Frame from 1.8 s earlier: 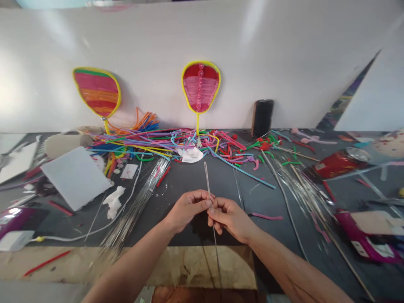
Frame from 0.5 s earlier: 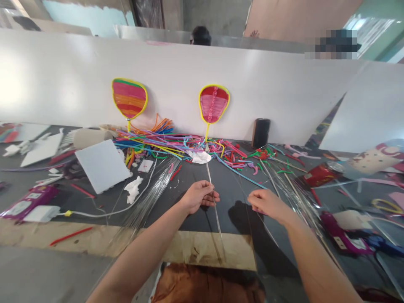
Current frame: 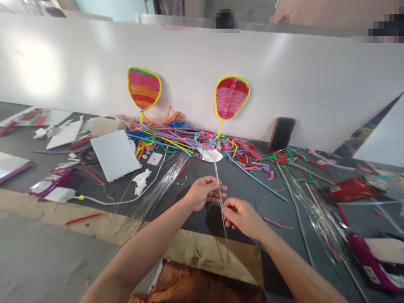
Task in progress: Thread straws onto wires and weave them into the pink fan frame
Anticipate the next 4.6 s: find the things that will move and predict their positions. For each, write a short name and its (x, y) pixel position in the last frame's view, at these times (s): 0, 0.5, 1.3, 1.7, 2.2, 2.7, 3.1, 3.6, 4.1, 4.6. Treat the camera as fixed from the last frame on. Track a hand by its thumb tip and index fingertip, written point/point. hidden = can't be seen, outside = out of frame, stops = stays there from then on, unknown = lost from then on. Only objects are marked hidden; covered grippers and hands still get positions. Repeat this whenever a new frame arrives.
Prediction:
bundle of thin silver wires: (221, 202) (228, 203) (235, 210) (235, 211) (238, 209) (252, 205) (261, 185) (250, 179) (246, 185) (241, 192)
left hand: (222, 181)/(220, 184) (235, 197)/(230, 200) (241, 207)/(237, 211) (242, 208)/(238, 212) (243, 211)/(237, 214) (244, 217)/(239, 219) (243, 192)/(245, 196) (238, 191)/(238, 194) (241, 201)/(235, 199) (240, 204)/(232, 203)
right hand: (221, 208)/(224, 214) (238, 188)/(232, 186) (246, 181)/(243, 181) (246, 183)/(243, 179) (256, 178)/(257, 183) (279, 175)/(277, 176) (289, 179)/(284, 181) (265, 177)/(261, 180) (256, 169)/(254, 174) (252, 176)/(249, 179)

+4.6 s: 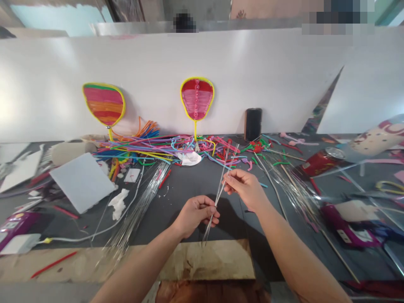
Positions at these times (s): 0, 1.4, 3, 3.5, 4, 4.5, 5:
bundle of thin silver wires: (219, 194) (212, 205) (202, 187) (200, 182) (201, 183) (202, 185) (208, 195)
left hand: (219, 207)/(214, 207) (217, 205)/(213, 207) (205, 192)/(204, 195) (203, 187)/(203, 195) (204, 189)/(203, 193) (206, 190)/(204, 193) (209, 202)/(210, 206)
right hand: (225, 176)/(224, 180) (290, 160)/(291, 167) unknown

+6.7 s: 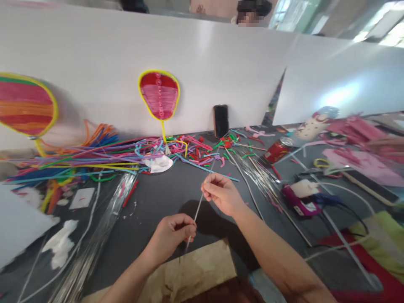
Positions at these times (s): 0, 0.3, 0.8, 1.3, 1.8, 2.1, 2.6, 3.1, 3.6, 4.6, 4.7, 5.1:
bundle of thin silver wires: (199, 206) (204, 189) (202, 180) (212, 179) (208, 175) (202, 191) (200, 199) (194, 211) (190, 210) stops
light green pipe cleaners: (331, 171) (331, 171) (331, 171) (331, 171) (331, 171) (331, 171) (331, 171) (331, 171) (331, 171) (324, 169) stops
left hand: (199, 227)/(196, 232) (196, 223)/(196, 230) (193, 217)/(194, 223) (189, 218)/(193, 220) (192, 218)/(194, 221) (200, 227)/(198, 229) (202, 233)/(199, 235) (197, 226)/(195, 229) (195, 218)/(193, 222) (193, 214)/(191, 219) stops
right hand: (206, 186)/(209, 185) (206, 186)/(208, 185) (193, 204)/(194, 204) (196, 200)/(196, 201) (197, 194)/(197, 194) (200, 190)/(199, 190) (197, 196)/(201, 197) (189, 206)/(194, 207) (218, 191)/(214, 183) (315, 179)/(305, 174) (310, 178)/(303, 176) (323, 165)/(326, 169)

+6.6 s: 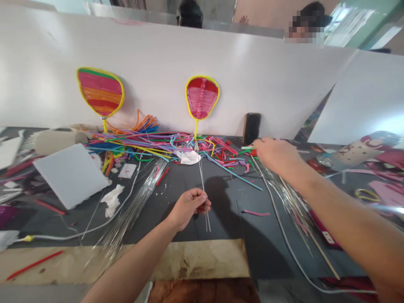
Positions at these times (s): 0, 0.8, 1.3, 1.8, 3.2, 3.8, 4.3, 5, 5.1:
bundle of thin silver wires: (204, 192) (218, 198) (215, 204) (203, 213) (200, 219) (200, 220) (201, 221) (202, 217) (203, 217)
light green pipe cleaners: (268, 151) (245, 155) stops
left hand: (209, 194)/(206, 199) (219, 211)/(216, 214) (220, 209)/(216, 213) (194, 182)/(193, 174) (190, 180)/(187, 180) (191, 181)/(189, 179) (192, 181)/(194, 184) (204, 193)/(205, 198) (206, 195)/(206, 199)
right hand: (259, 150)/(255, 148) (216, 188)/(217, 192) (211, 195)/(214, 198) (200, 224)/(205, 224) (199, 235)/(204, 233) (197, 233)/(204, 235) (197, 233)/(203, 235) (197, 217)/(202, 220) (199, 213)/(203, 218)

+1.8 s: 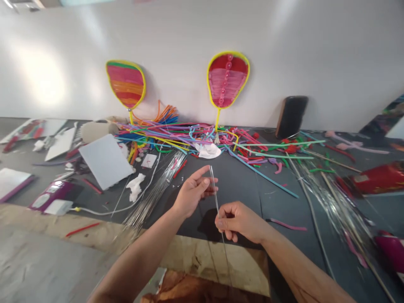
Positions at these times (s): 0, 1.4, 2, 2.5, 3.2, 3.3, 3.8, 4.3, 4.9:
bundle of thin silver wires: (218, 215) (214, 220) (214, 221) (215, 222) (217, 219) (217, 219) (218, 213) (208, 196) (212, 193)
left hand: (211, 179)/(210, 169) (206, 176)/(203, 176) (207, 177)/(205, 174) (208, 178)/(210, 180) (221, 193)/(222, 198) (222, 195)/(223, 199) (222, 196)/(222, 199) (204, 177)/(204, 180) (215, 186)/(213, 190)
right hand: (214, 226)/(220, 226) (211, 237)/(218, 235) (210, 234)/(217, 236) (210, 234)/(217, 237) (211, 217)/(217, 221) (213, 213)/(218, 219) (213, 211)/(218, 217) (210, 219)/(215, 225) (214, 206)/(216, 212)

